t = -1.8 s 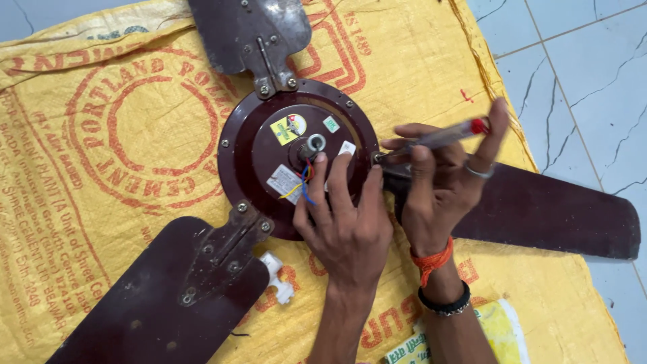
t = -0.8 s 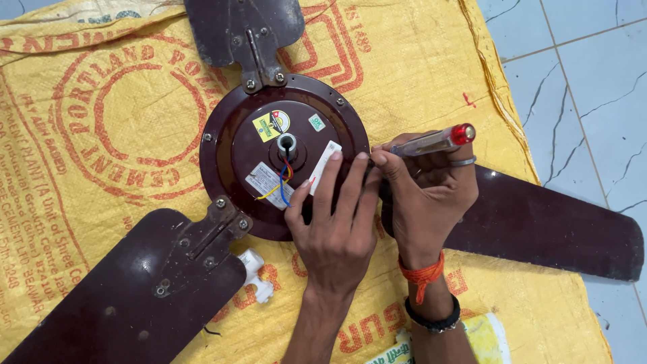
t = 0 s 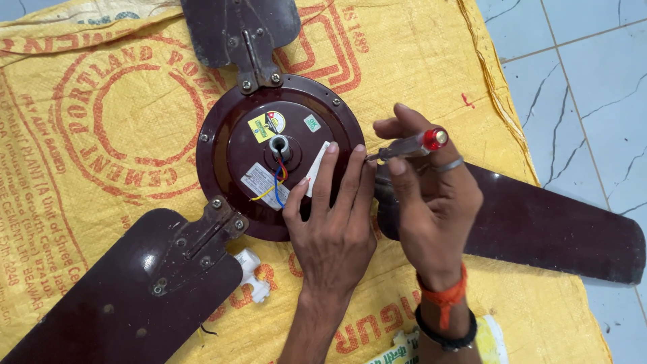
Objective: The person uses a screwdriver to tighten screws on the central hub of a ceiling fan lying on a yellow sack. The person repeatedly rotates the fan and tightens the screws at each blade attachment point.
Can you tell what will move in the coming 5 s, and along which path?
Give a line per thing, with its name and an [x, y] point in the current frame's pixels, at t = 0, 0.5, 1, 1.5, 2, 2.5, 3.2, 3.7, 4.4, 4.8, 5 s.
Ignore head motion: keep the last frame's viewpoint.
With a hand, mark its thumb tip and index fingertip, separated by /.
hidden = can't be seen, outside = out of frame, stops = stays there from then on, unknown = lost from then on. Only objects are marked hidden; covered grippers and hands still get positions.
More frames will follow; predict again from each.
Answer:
clear screwdriver with red cap: [409, 147] [421, 152] [414, 144] [419, 148] [412, 137] [424, 137] [425, 141] [424, 127] [421, 141] [429, 132] [427, 131]
left hand: [363, 186]/[365, 164] [361, 188]/[368, 173] [366, 187]/[370, 164] [369, 189]/[372, 170] [367, 188]/[367, 162] [363, 189]/[368, 177] stops
right hand: [390, 160]/[405, 118] [390, 150]/[429, 143] [386, 156]/[418, 114] [391, 155]/[426, 140] [386, 152]/[399, 124] [386, 145]/[410, 125] [384, 141]/[446, 110] [401, 142]/[459, 92] [378, 143]/[401, 129] [400, 142]/[417, 110] [400, 139]/[414, 114]

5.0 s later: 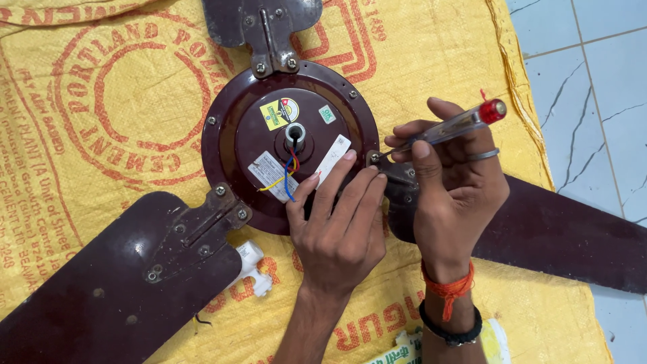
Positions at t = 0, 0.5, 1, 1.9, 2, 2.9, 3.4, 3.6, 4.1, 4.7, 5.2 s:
clear screwdriver with red cap: [447, 130] [445, 130] [435, 140] [443, 138] [442, 137] [439, 143] [448, 149] [446, 151] stops
right hand: [417, 138]/[434, 112] [413, 140]/[431, 108] [394, 147]/[422, 144] [400, 143]/[496, 112] [402, 144]/[493, 112] [402, 144]/[479, 123] [406, 142]/[499, 127] [409, 144]/[503, 123] [405, 144]/[497, 120] [404, 146]/[488, 119] [401, 142]/[477, 131]

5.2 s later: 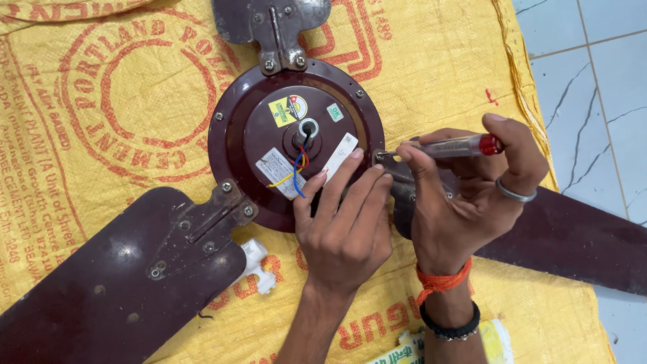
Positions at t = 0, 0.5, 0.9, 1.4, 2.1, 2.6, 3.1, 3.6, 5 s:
clear screwdriver with red cap: [449, 149] [450, 151] [455, 154] [464, 147] [456, 142] [446, 139] [462, 139] [452, 139] [457, 138]
right hand: [407, 141]/[485, 129] [403, 147]/[487, 135] [412, 142]/[505, 123] [430, 148]/[537, 126] [416, 135]/[509, 112] [418, 134]/[495, 109] [432, 141]/[523, 110] [420, 139]/[499, 110] [426, 139]/[519, 114]

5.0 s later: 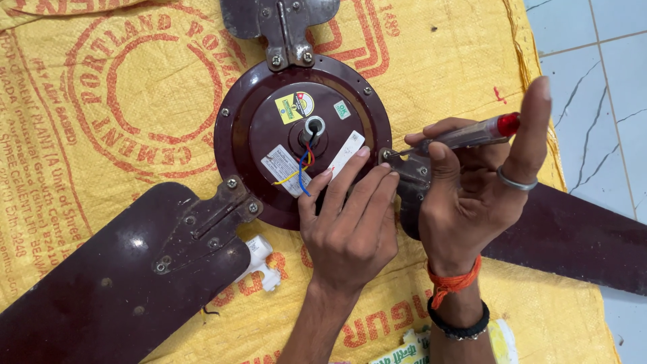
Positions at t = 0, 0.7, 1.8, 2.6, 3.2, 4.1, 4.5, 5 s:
right hand: [433, 138]/[529, 113] [427, 135]/[495, 106] [432, 134]/[513, 113] [422, 133]/[486, 108] [412, 140]/[505, 107] [423, 120]/[541, 72] [429, 136]/[545, 91] [424, 137]/[485, 115]

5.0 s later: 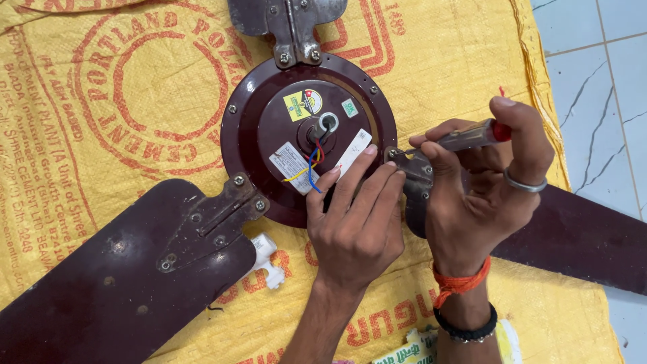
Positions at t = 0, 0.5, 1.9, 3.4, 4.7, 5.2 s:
clear screwdriver with red cap: [463, 140] [462, 141] [469, 138] [468, 139] [476, 132] [471, 136]
right hand: [431, 136]/[495, 114] [418, 139]/[498, 113] [428, 138]/[514, 106] [426, 141]/[519, 115] [441, 138]/[530, 108] [435, 139]/[520, 113]

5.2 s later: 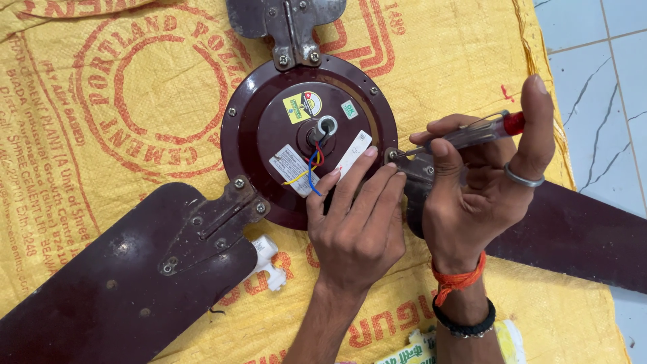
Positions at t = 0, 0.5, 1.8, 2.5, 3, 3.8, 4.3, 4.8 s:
clear screwdriver with red cap: [471, 135] [459, 136] [504, 134] [412, 166] [256, 195] [249, 174] [227, 199] [427, 205]
left hand: [391, 191]/[398, 176] [390, 189]/[397, 177] [317, 191]/[321, 177] [370, 199]/[352, 172] [265, 208]/[251, 197] [259, 206]/[247, 190] [254, 217]/[246, 197] [383, 217]/[366, 200]
right hand: [435, 139]/[521, 112] [426, 133]/[495, 109] [463, 143]/[563, 102] [403, 161]/[439, 134] [348, 249]/[345, 240] [339, 261]/[340, 254] [347, 267]/[344, 256] [423, 194]/[411, 168]

